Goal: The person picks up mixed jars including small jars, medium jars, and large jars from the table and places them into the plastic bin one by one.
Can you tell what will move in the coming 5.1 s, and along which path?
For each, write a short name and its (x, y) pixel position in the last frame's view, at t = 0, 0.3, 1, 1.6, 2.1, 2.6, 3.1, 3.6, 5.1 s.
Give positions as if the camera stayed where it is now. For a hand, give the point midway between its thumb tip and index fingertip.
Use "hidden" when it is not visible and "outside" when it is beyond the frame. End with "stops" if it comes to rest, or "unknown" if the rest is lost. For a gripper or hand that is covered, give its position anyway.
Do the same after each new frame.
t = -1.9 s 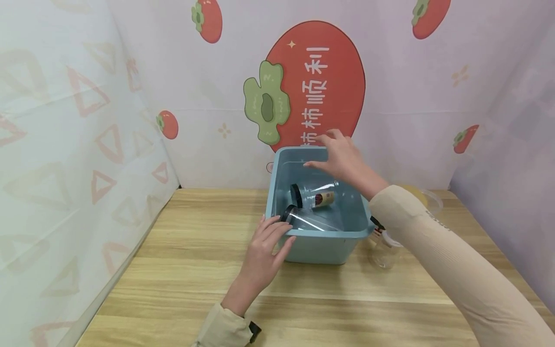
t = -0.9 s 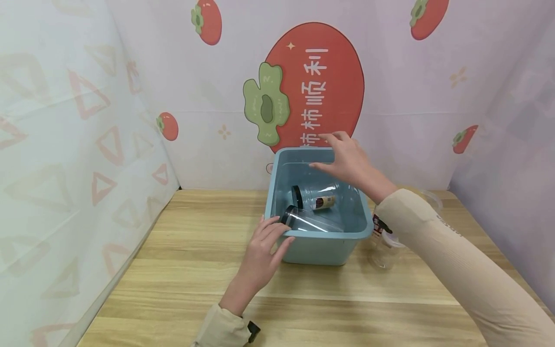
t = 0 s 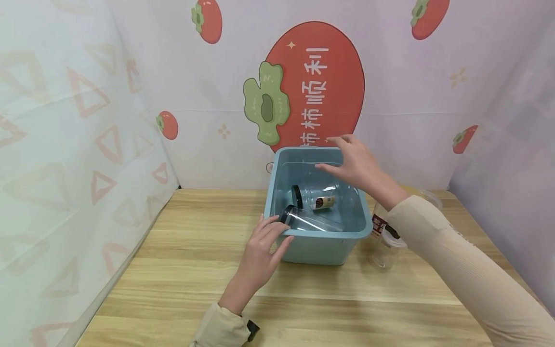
right hand: (324, 153) (328, 153) (332, 157) (338, 161) (346, 165) (356, 166) (367, 170) (378, 173) (396, 192)

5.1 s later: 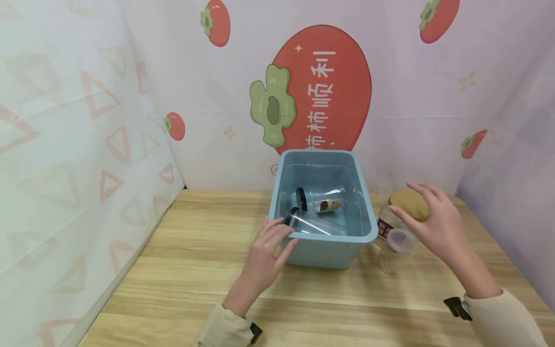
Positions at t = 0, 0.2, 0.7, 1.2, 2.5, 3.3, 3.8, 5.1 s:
right hand: (403, 197) (403, 200) (404, 207) (406, 213) (405, 231) (398, 238) (399, 240) (392, 241)

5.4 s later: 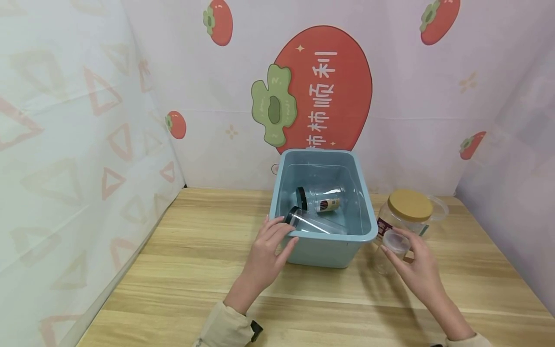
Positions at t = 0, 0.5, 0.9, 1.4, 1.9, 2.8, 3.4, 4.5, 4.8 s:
small clear jar with translucent white lid: (391, 253) (391, 252) (392, 252) (394, 252) (397, 254) (403, 253) (407, 250) (409, 246) (409, 246)
right hand: (391, 240) (390, 240) (390, 240) (391, 240) (394, 240) (398, 238) (402, 236) (403, 232) (403, 232)

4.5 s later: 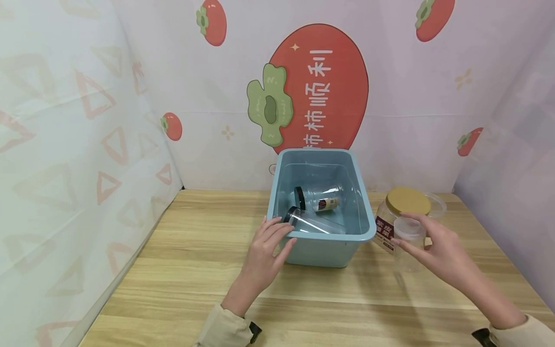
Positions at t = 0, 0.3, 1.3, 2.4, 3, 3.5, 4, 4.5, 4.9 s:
small clear jar with translucent white lid: (408, 245) (408, 244) (409, 240) (412, 234) (412, 231) (410, 228) (410, 226) (409, 221) (408, 217)
right hand: (402, 230) (401, 230) (402, 225) (405, 220) (403, 216) (401, 214) (400, 211) (400, 206) (400, 203)

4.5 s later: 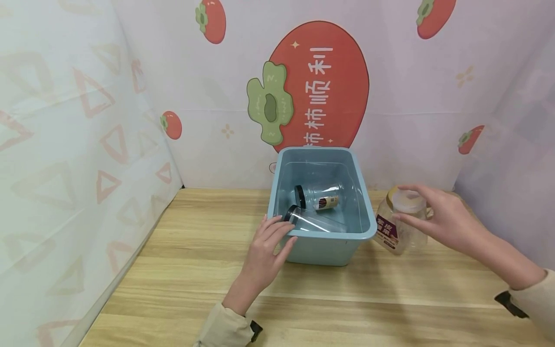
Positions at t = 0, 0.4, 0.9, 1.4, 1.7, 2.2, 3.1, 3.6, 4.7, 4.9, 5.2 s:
small clear jar with translucent white lid: (410, 220) (409, 216) (410, 212) (409, 210) (409, 206) (409, 201) (406, 194) (403, 189) (396, 183) stops
right hand: (401, 204) (400, 202) (401, 199) (399, 195) (399, 192) (399, 188) (397, 179) (393, 175) (384, 168) (383, 167) (380, 166)

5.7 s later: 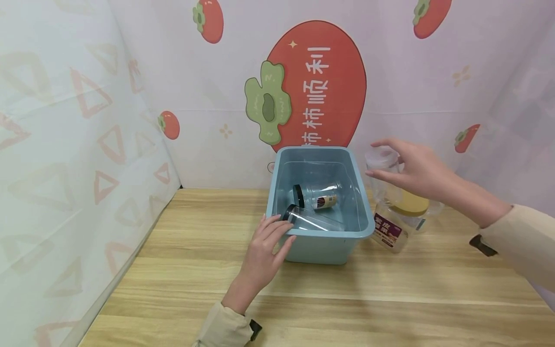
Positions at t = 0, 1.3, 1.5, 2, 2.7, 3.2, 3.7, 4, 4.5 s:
small clear jar with translucent white lid: (385, 176) (373, 174) (371, 173) (364, 172) (355, 172) (348, 172) (344, 173) (343, 174) (339, 175)
right hand: (371, 161) (359, 157) (358, 157) (351, 157) (340, 156) (335, 157) (332, 159) (328, 159) (324, 162)

